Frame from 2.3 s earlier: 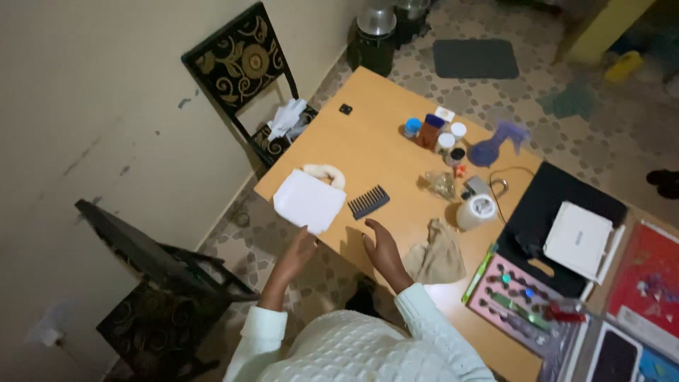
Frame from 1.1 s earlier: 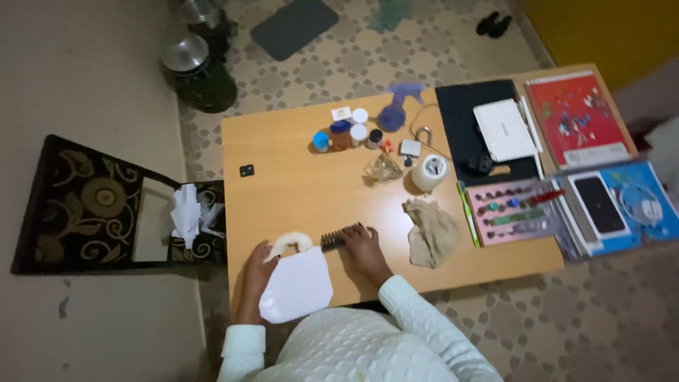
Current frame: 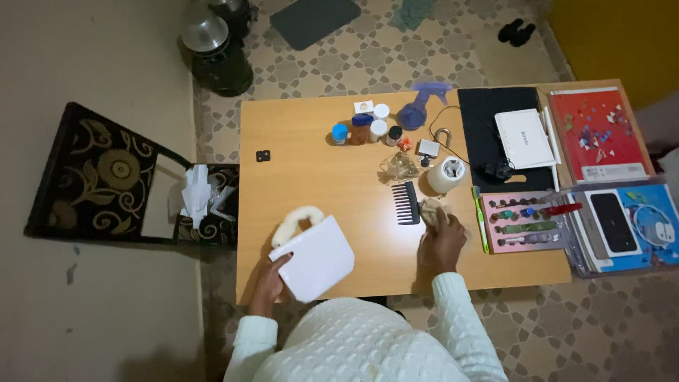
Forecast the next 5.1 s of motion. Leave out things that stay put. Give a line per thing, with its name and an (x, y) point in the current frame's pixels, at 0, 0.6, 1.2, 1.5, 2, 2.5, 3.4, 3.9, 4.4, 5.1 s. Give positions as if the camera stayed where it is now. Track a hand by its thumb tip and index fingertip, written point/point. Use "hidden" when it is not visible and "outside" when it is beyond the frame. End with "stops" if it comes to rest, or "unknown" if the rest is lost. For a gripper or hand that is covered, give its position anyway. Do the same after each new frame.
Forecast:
white handbag with fluffy handle: (313, 256) (343, 205) (337, 223) (339, 224) (352, 230) (358, 235) (343, 193) (340, 215) (334, 208) (324, 195)
beige cloth: (431, 219) (327, 221) (328, 192) (326, 198) (392, 221) (400, 230) (330, 223) (367, 227) (350, 236) (319, 239)
left hand: (291, 255)/(290, 247) (308, 230)/(315, 220) (311, 227)/(323, 213) (309, 226)/(320, 217) (327, 233)/(328, 222) (334, 233)/(330, 210) (317, 230)/(325, 214) (321, 230)/(336, 214) (305, 227)/(319, 210) (278, 225)/(297, 206)
right hand: (430, 230)/(440, 208) (339, 249)/(335, 215) (355, 222)/(344, 198) (356, 210)/(348, 190) (381, 210)/(377, 194) (384, 216)/(382, 194) (340, 258)/(333, 231) (368, 190)/(377, 163) (351, 206)/(343, 185) (340, 259)/(321, 250)

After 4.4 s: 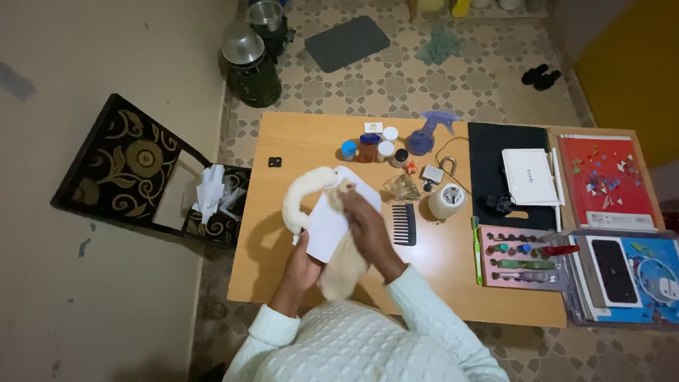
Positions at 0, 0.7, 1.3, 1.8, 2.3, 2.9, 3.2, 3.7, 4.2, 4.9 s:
white handbag with fluffy handle: (332, 215) (324, 201) (322, 213) (324, 210) (323, 222) (323, 218) (326, 221) (319, 210) (315, 210) (319, 206)
beige cloth: (344, 244) (314, 242) (342, 221) (320, 245) (360, 201) (383, 196) (383, 206) (378, 216) (359, 217) (328, 234)
left hand: (303, 230)/(318, 216) (277, 224)/(297, 209) (272, 226)/(301, 214) (292, 230)/(302, 218) (291, 230)/(313, 217) (283, 231)/(304, 217) (284, 232)/(304, 220) (306, 252)/(313, 224) (305, 254)/(314, 225) (288, 227)/(316, 214)
right hand: (348, 214)/(342, 193) (330, 264)/(312, 252) (348, 241)/(347, 217) (336, 254)/(327, 244) (365, 219)/(364, 204) (392, 204)/(391, 190) (381, 213)/(387, 192) (367, 214)/(374, 199) (359, 228)/(354, 214) (339, 264)/(319, 243)

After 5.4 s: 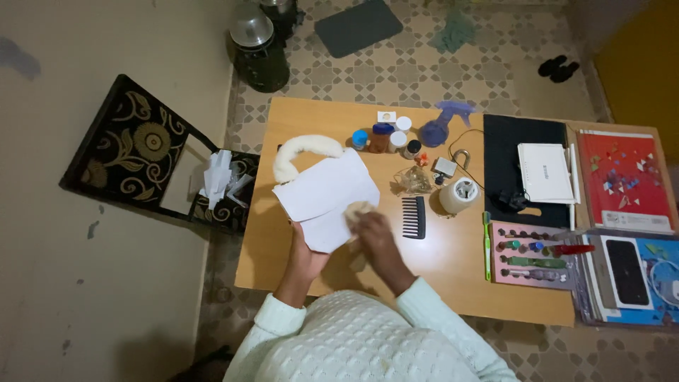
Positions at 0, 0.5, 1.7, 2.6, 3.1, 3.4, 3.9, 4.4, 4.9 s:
white handbag with fluffy handle: (325, 197) (352, 221) (353, 217) (345, 238) (337, 235) (351, 201) (333, 209) (327, 208) (341, 229)
beige cloth: (358, 215) (407, 229) (344, 239) (392, 204) (397, 221) (385, 222) (373, 244) (356, 217) (369, 189)
left hand: (292, 219)/(320, 198) (302, 239)/(335, 226) (337, 238)/(341, 225) (324, 244)/(325, 225) (309, 235)/(310, 211) (324, 225)/(309, 205) (308, 227)/(315, 213) (316, 227)/(327, 218) (322, 228)/(334, 219)
right hand: (356, 241)/(352, 226) (391, 207)/(394, 189) (347, 247)/(347, 228) (397, 207)/(392, 189) (394, 222)/(385, 208) (370, 226)/(383, 215) (376, 229)/(371, 211) (385, 187)/(385, 169) (375, 201)/(376, 180)

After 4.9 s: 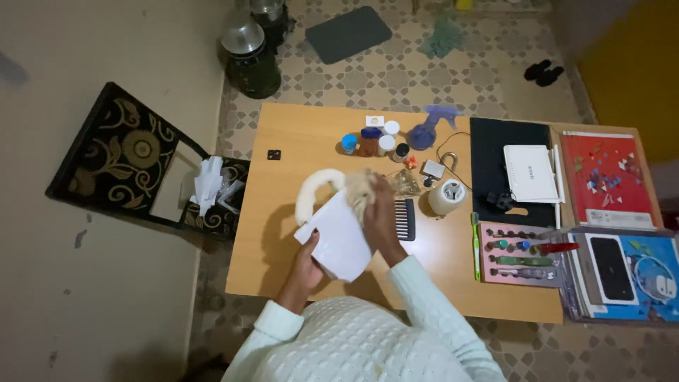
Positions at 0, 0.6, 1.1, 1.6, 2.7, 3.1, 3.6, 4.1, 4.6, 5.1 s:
white handbag with fluffy handle: (335, 231) (328, 240) (339, 237) (341, 233) (358, 212) (345, 218) (320, 234) (330, 228) (328, 220) (319, 216)
beige cloth: (361, 191) (332, 203) (392, 230) (354, 230) (353, 228) (350, 249) (387, 237) (366, 238) (347, 238) (339, 227)
left hand: (316, 231)/(327, 222) (297, 229)/(312, 222) (294, 225)/(313, 221) (332, 222)/(331, 214) (348, 226)/(354, 225) (336, 212)/(340, 222) (288, 226)/(295, 223) (309, 224)/(296, 215) (324, 209)/(303, 198) (316, 215)/(314, 205)
right hand: (367, 202)/(367, 182) (335, 225)/(333, 208) (379, 233)/(383, 215) (342, 245)/(350, 222) (356, 250)/(352, 221) (360, 265)/(349, 235) (386, 247)/(391, 224) (360, 241)/(369, 224) (351, 251)/(351, 235) (342, 247)/(333, 214)

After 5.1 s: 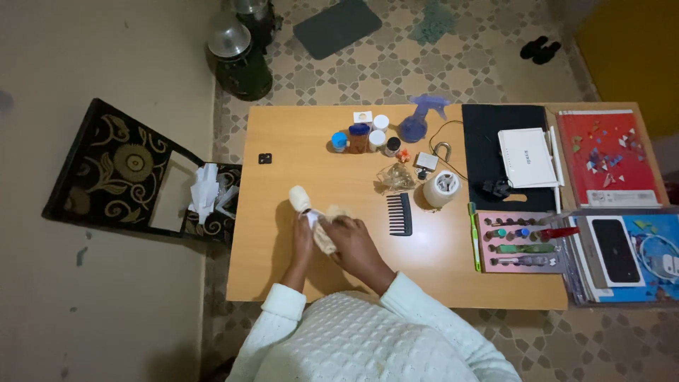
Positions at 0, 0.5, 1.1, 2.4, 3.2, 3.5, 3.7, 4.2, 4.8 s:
white handbag with fluffy handle: (312, 219) (313, 228) (329, 230) (339, 235) (367, 214) (349, 214) (342, 225) (348, 246) (358, 229)
beige cloth: (328, 231) (346, 239) (355, 198) (402, 232) (409, 230) (361, 241) (367, 216) (367, 216) (329, 257)
left hand: (309, 217)/(307, 207) (301, 221)/(306, 211) (306, 228)/(320, 220) (297, 230)/(309, 222) (321, 228)/(300, 216) (334, 238)/(344, 231) (331, 239)/(339, 230) (339, 253)/(345, 246) (341, 258)/(341, 241)
right hand: (332, 251)/(321, 219) (338, 240)/(338, 230) (362, 209)/(359, 181) (388, 229)/(377, 212) (390, 221)/(393, 204) (363, 261)/(355, 231) (364, 224)/(362, 203) (369, 230)/(361, 205) (340, 270)/(323, 244)

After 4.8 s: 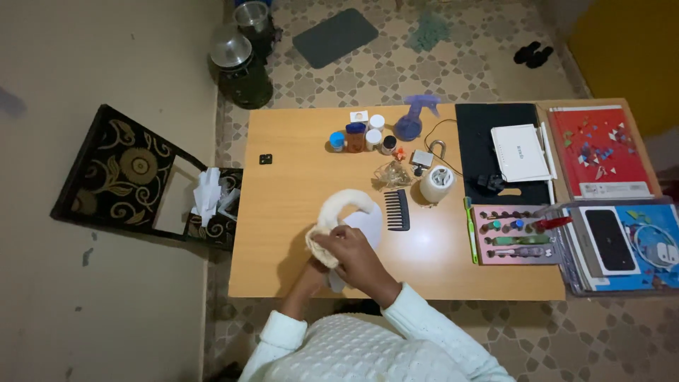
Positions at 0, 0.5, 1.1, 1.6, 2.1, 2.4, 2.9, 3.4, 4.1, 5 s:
white handbag with fluffy handle: (354, 226) (338, 247) (316, 215) (305, 213) (309, 226) (314, 219) (314, 236) (307, 228) (328, 240) (326, 235)
beige cloth: (321, 248) (371, 207) (308, 243) (304, 256) (341, 231) (310, 257) (351, 226) (350, 226) (374, 239) (354, 248)
left hand: (338, 255)/(338, 239) (320, 260)/(326, 249) (283, 234)/(299, 229) (266, 233)/(288, 225) (274, 232)/(299, 220) (279, 233)/(300, 226) (271, 237)/(299, 225) (263, 238)/(291, 222) (300, 249)/(301, 237) (322, 240)/(317, 220)
right hand: (333, 261)/(315, 235) (377, 218)/(366, 187) (303, 266)/(286, 249) (305, 284)/(289, 271) (331, 244)/(333, 225) (317, 282)/(297, 265) (349, 227)/(353, 204) (345, 240)/(350, 215) (362, 237)/(365, 222) (346, 246)/(350, 234)

